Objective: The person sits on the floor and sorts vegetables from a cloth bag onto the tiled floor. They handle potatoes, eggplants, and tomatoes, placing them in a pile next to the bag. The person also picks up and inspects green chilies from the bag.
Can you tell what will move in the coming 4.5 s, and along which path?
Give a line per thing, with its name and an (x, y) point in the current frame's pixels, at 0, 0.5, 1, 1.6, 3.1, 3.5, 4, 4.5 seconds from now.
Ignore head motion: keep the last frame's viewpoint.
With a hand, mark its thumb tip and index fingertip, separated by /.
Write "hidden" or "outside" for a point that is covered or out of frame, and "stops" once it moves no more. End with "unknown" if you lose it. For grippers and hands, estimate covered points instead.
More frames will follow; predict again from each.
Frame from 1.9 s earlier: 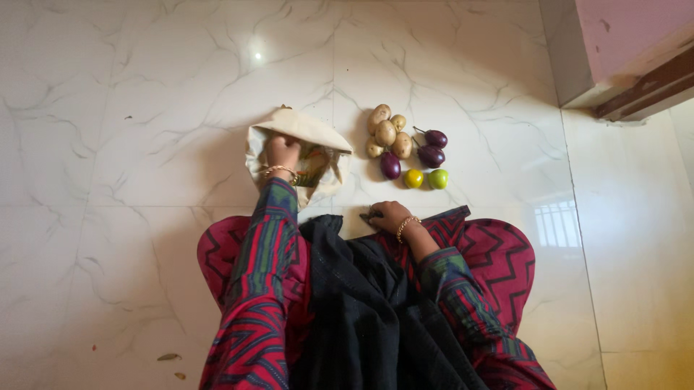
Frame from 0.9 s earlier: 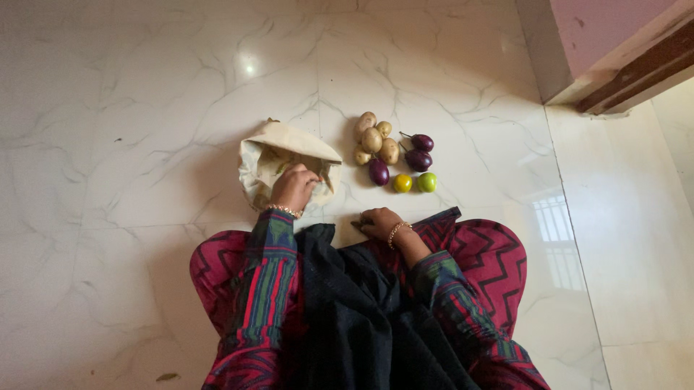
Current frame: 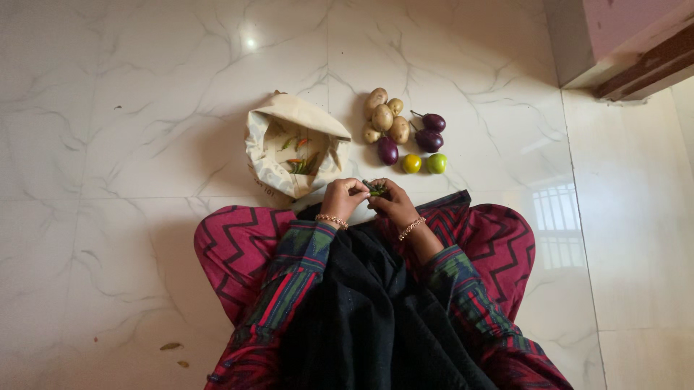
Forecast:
purple eggplant: (388, 151) (388, 151) (388, 151) (393, 155) (462, 130) stops
bunch of dark green chilies: (377, 192) (382, 200) (386, 189) hidden hidden (381, 193) (387, 187) (391, 180)
green chili: (372, 191) (370, 190) hidden hidden hidden (365, 177) stops
left hand: (368, 193)/(367, 191) (368, 193)/(365, 190) (366, 164)/(371, 151) (397, 166)/(395, 141) (446, 150)/(452, 129) (338, 149)/(334, 140) (360, 197)/(358, 188) (352, 184)/(358, 183)
right hand: (373, 199)/(373, 189) (379, 197)/(381, 192) (387, 193)/(387, 186) (378, 197)/(379, 191) (378, 199)/(378, 193) (381, 199)/(383, 190) (386, 193)/(387, 185) (390, 185)/(391, 177)

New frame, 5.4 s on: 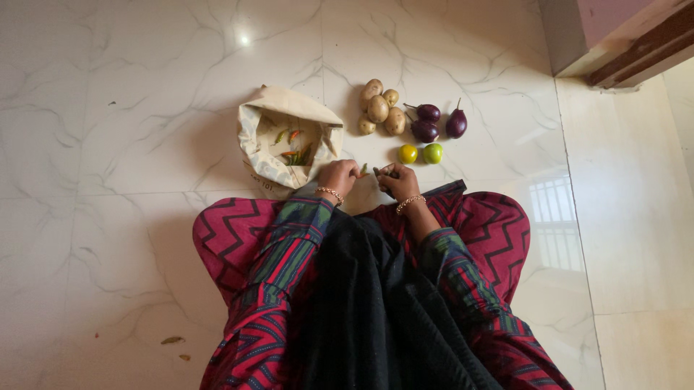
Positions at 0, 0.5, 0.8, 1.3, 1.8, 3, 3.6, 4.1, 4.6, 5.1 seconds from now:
bunch of dark green chilies: (382, 180) (384, 181) (379, 178) (377, 179) (379, 176) (372, 180) (372, 191) (381, 189) stops
orange-red chili: (294, 134) hidden hidden hidden (305, 143) (357, 181) (362, 182) (363, 177) (358, 174) (358, 174)
left hand: (355, 176)/(356, 175) (297, 130)/(298, 129) (285, 137)/(283, 129) (294, 134)/(297, 130) (306, 137)/(307, 130) (364, 185)/(361, 182) (363, 182)/(363, 182) (358, 172)/(358, 172) (347, 156)/(353, 160) (288, 156)/(345, 128)
right hand: (379, 178)/(383, 174) (381, 175)/(384, 172) (379, 180)/(380, 165) (378, 180)/(376, 176) (378, 181)/(378, 165) (371, 184)/(366, 173) (366, 185)/(370, 183) (377, 181)/(381, 177) stops

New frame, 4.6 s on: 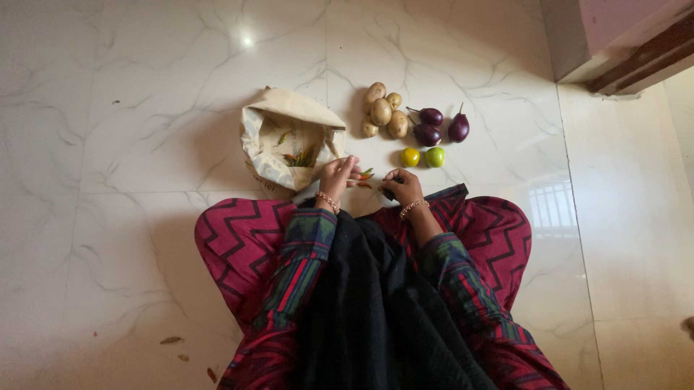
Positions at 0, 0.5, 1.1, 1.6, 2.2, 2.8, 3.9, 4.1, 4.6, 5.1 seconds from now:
light green chili: (283, 138) (283, 138) (283, 138) (283, 138) (289, 138) (294, 138) (372, 177) (374, 178) (373, 176) (366, 180)
left hand: (351, 158)/(357, 162) (295, 159)/(352, 131) (287, 160)/(345, 129) (288, 158)/(344, 128) (289, 128)/(285, 129) (288, 144)/(289, 142) (373, 180)/(370, 179) (372, 181)/(370, 180) (366, 173)/(362, 173) (358, 168)/(358, 164)

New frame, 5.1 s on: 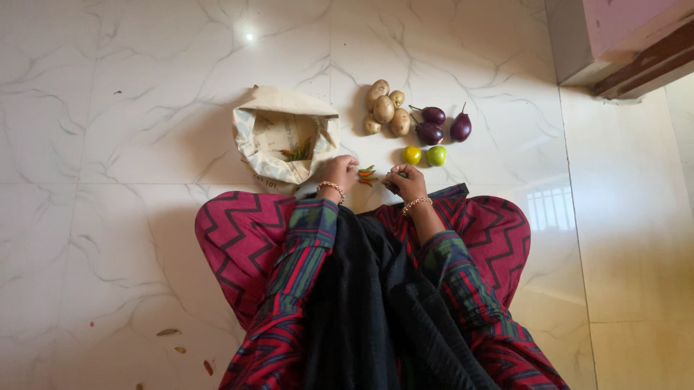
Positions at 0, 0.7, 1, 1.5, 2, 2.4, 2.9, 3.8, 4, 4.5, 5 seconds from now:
bunch of dark green chilies: (391, 185) (389, 188) (387, 188) (383, 180) (380, 184) stops
yellow-green chili: hidden hidden hidden (299, 136) (293, 130) (294, 129) (294, 130) (295, 129) (295, 130) (312, 135) (369, 174)
left hand: (356, 168)/(356, 164) (294, 151)/(293, 146) (295, 148)/(293, 146) (289, 142)/(290, 134) (290, 140)/(288, 131) (287, 140)/(287, 131) (287, 139)/(287, 131) (290, 139)/(289, 132) (291, 140)/(290, 132) (304, 140)/(304, 135) (366, 179)/(364, 180)
right hand: (389, 175)/(394, 171) (384, 178)/(388, 175) (382, 179)/(387, 175) (386, 164)/(385, 170) (381, 169)/(379, 172) (382, 170)/(380, 172) (382, 170)/(380, 172) (382, 170)/(380, 170) (381, 171)/(380, 171) (381, 171)/(380, 171) (374, 178)/(372, 172)

